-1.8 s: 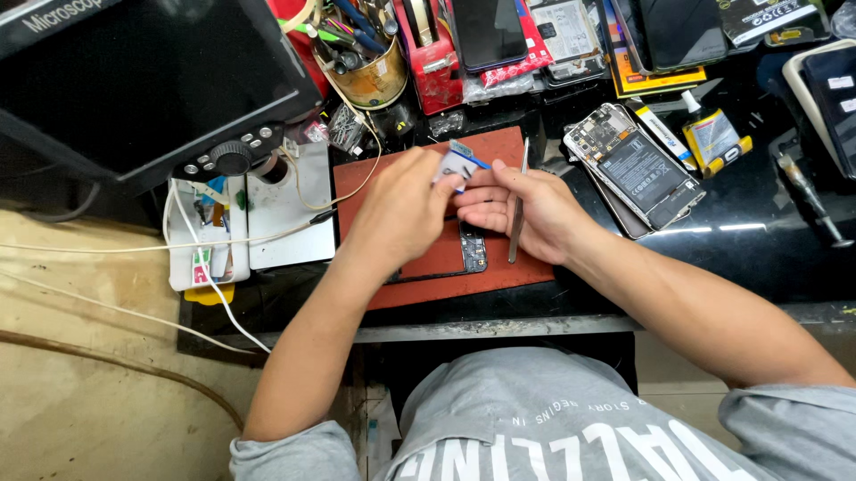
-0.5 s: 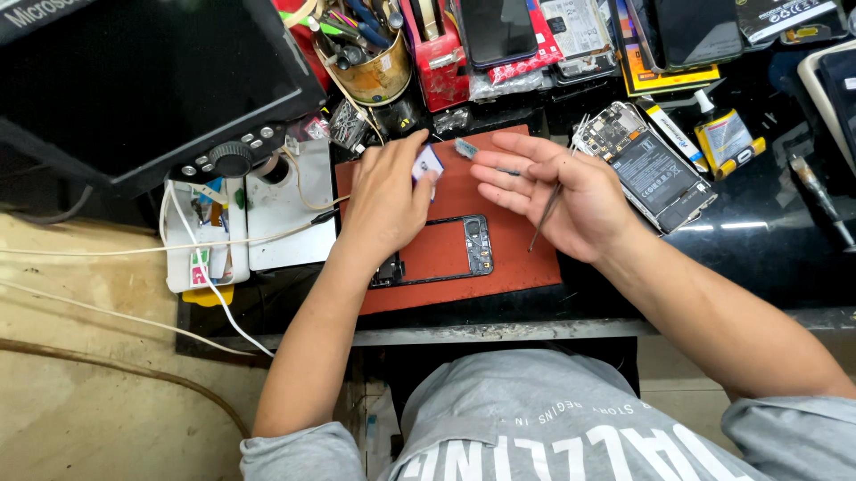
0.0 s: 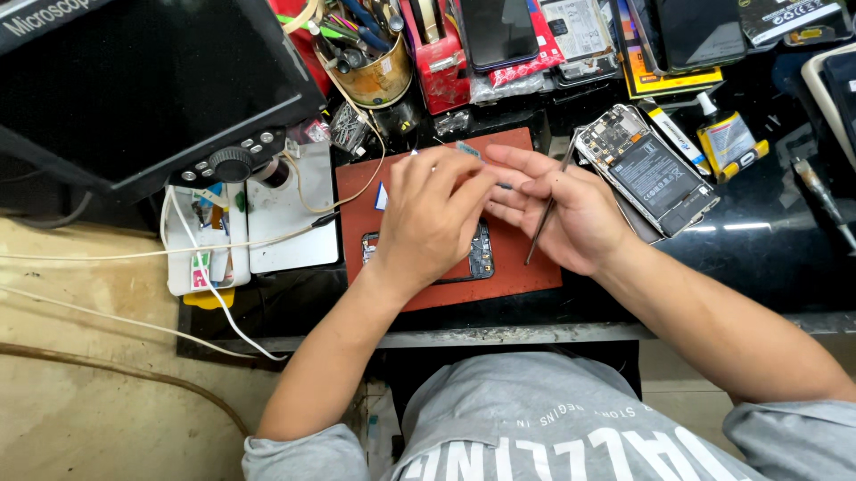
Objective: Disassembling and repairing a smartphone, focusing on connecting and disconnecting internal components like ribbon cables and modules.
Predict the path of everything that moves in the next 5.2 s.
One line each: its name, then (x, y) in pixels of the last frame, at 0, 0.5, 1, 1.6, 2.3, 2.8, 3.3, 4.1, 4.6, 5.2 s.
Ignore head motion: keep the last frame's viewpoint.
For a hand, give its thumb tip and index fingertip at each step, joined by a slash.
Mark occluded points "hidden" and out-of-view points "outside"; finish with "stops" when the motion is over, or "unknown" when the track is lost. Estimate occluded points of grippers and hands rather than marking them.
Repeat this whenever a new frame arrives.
metal tweezers: (550, 204) (520, 233) (533, 184) hidden hidden hidden hidden (498, 195) stops
tiny thin black phone part: (504, 186) (476, 231) hidden hidden hidden (340, 258) (326, 260) stops
left hand: (487, 187)/(495, 174) (465, 235)/(462, 229) (423, 203)/(422, 194) (415, 208)/(416, 195) (439, 215)/(450, 206) (336, 266)/(336, 255) (326, 269)/(321, 257) stops
right hand: (532, 190)/(493, 149) (495, 240)/(464, 192) (501, 197)/(476, 163) (494, 197)/(486, 158) (474, 210)/(464, 180) (377, 168)/(368, 159) (325, 109)/(343, 116) (324, 103)/(337, 109) (321, 99)/(331, 105) (337, 99)/(342, 103)

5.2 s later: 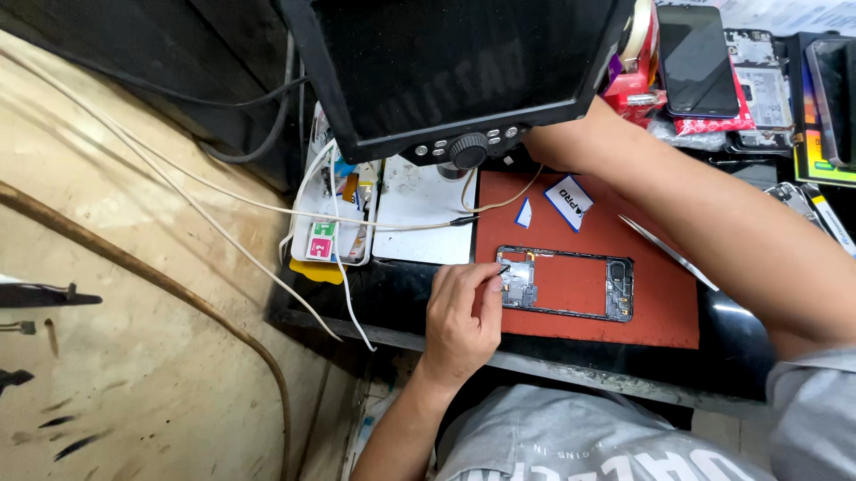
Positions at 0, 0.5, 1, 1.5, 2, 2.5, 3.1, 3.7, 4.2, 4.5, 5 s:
tiny thin black phone part: (503, 270) (505, 269) (507, 269) (506, 270) (508, 270) (629, 244) (789, 276) (773, 282) (774, 282) (769, 281) (679, 273)
small black rectangular pad: hidden hidden hidden hidden hidden (667, 226) (751, 267) (735, 266) (736, 267) (730, 270) (709, 290)
left hand: (497, 279)/(500, 265) (497, 278)/(500, 264) (497, 279)/(501, 265) (499, 280)/(501, 263) (500, 280)/(504, 264) (611, 257)/(606, 237) (769, 278)/(769, 247) (754, 289)/(764, 257) (756, 286)/(769, 263) (755, 287)/(765, 264) (662, 276)/(662, 249)
right hand: (516, 105)/(514, 109) (499, 103)/(495, 104) (517, 106)/(512, 103) (517, 114)/(510, 108) (513, 133)/(503, 118) (675, 229)/(667, 203) (767, 277)/(765, 257) (746, 276)/(747, 258) (743, 277)/(748, 265) (737, 283)/(743, 262) (722, 289)/(707, 276)

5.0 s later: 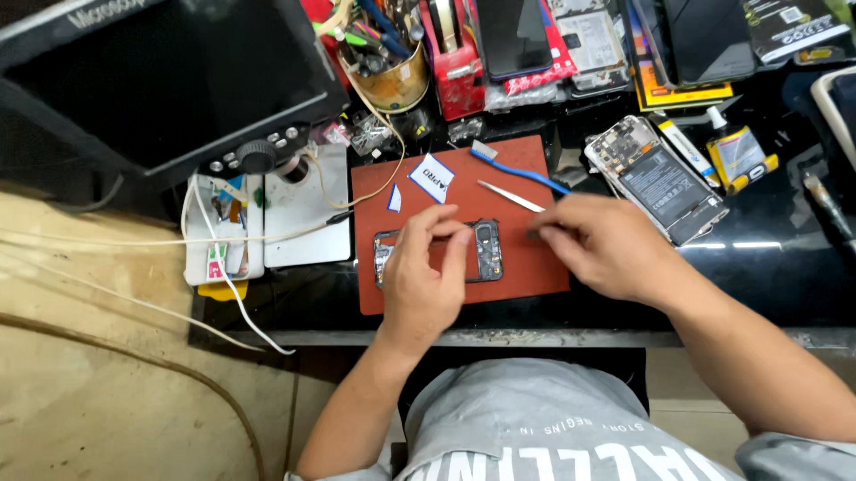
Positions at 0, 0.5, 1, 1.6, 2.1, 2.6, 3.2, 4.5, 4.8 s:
metal tweezers: (518, 199) (518, 199) (518, 199) (518, 199) (518, 199) (518, 199) (518, 199) hidden (491, 202)
tiny thin black phone part: (475, 224) (447, 275) (450, 287) (421, 233) (398, 234) (396, 235) hidden (414, 233) (414, 233)
left hand: (462, 231)/(453, 206) (438, 280)/(430, 255) (441, 288)/(434, 262) (403, 279)/(387, 246) (403, 281)/(378, 242) stops
right hand: (543, 230)/(530, 221) (485, 268)/(480, 259) (458, 286)/(459, 284) (433, 237)/(433, 235) (408, 234)/(408, 234) (407, 233)/(411, 236) (410, 239)/(420, 240) (464, 213)/(453, 198) (495, 205)/(488, 187)

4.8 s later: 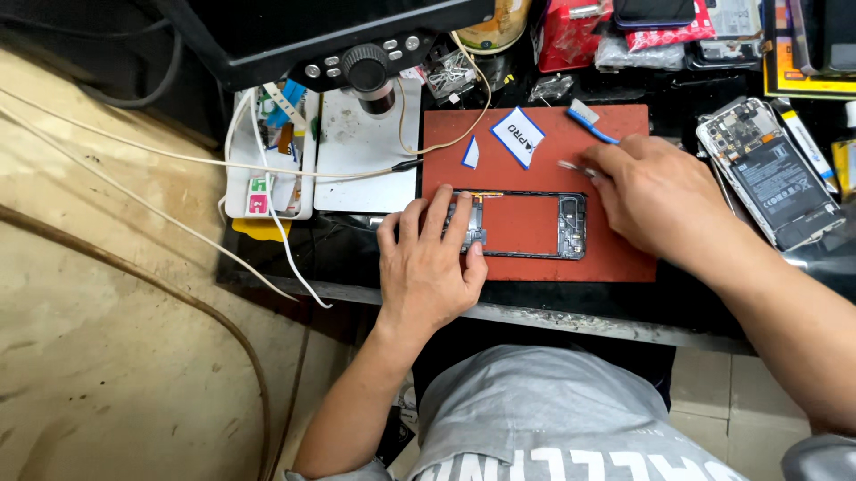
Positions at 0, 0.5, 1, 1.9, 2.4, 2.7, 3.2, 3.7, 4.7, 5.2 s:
metal tweezers: (588, 172) (616, 119) (615, 117) (541, 186) (556, 181) (551, 186) (574, 168) (708, 171) (679, 256) (620, 245)
left hand: (475, 248)/(465, 198) (474, 248)/(466, 198) (476, 247)/(467, 195) (474, 245)/(468, 194) (475, 245)/(471, 195) (474, 247)/(471, 195) (476, 246)/(471, 196) (480, 248)/(474, 195) (483, 246)/(474, 200) (563, 245)/(565, 223)
right hand: (594, 176)/(585, 155) (632, 98)/(606, 89) (549, 129)/(532, 124) (496, 192)/(491, 194) (507, 188)/(502, 189) (504, 192)/(499, 193) (521, 179)/(515, 175) (645, 179)/(645, 170) (652, 236)/(638, 233) (644, 271)/(632, 277)

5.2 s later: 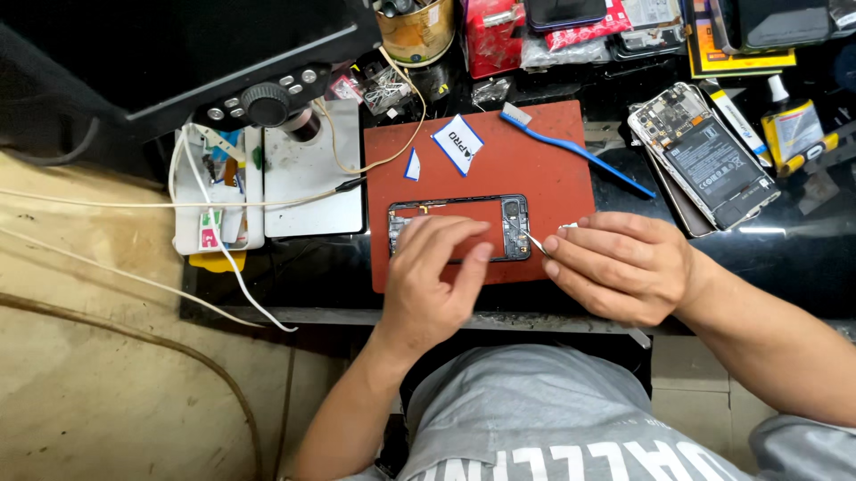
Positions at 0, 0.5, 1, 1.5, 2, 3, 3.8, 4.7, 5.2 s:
metal tweezers: (540, 246) (610, 281) (616, 258) (611, 254) (588, 244) (488, 218) stops
left hand: (490, 250)/(488, 229) (501, 234)/(508, 227) (502, 231)/(508, 224) (507, 231)/(511, 221) (433, 251)/(423, 210) stops
right hand: (558, 270)/(552, 276) (557, 262)/(555, 262) (550, 253)/(546, 246) (548, 244)/(545, 244) (526, 237)/(522, 231) (452, 215)/(446, 212) stops

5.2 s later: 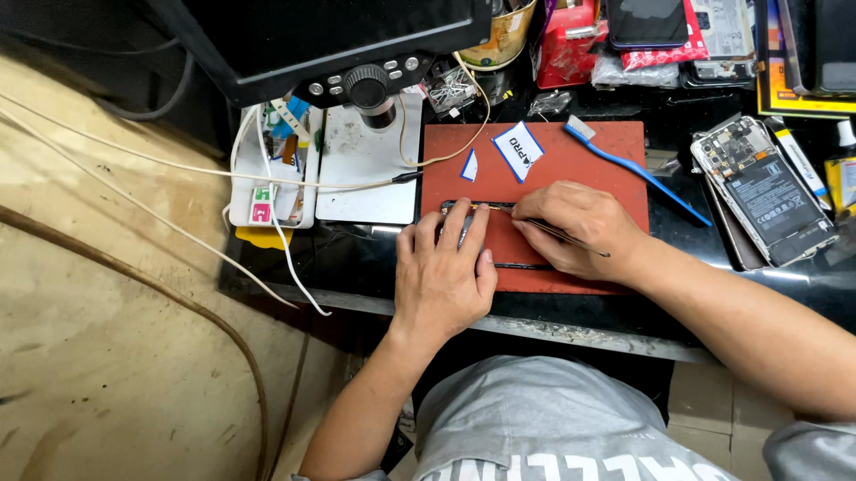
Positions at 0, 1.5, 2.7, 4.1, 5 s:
left hand: (485, 253)/(486, 208) (483, 254)/(487, 208) (481, 253)/(460, 209) stops

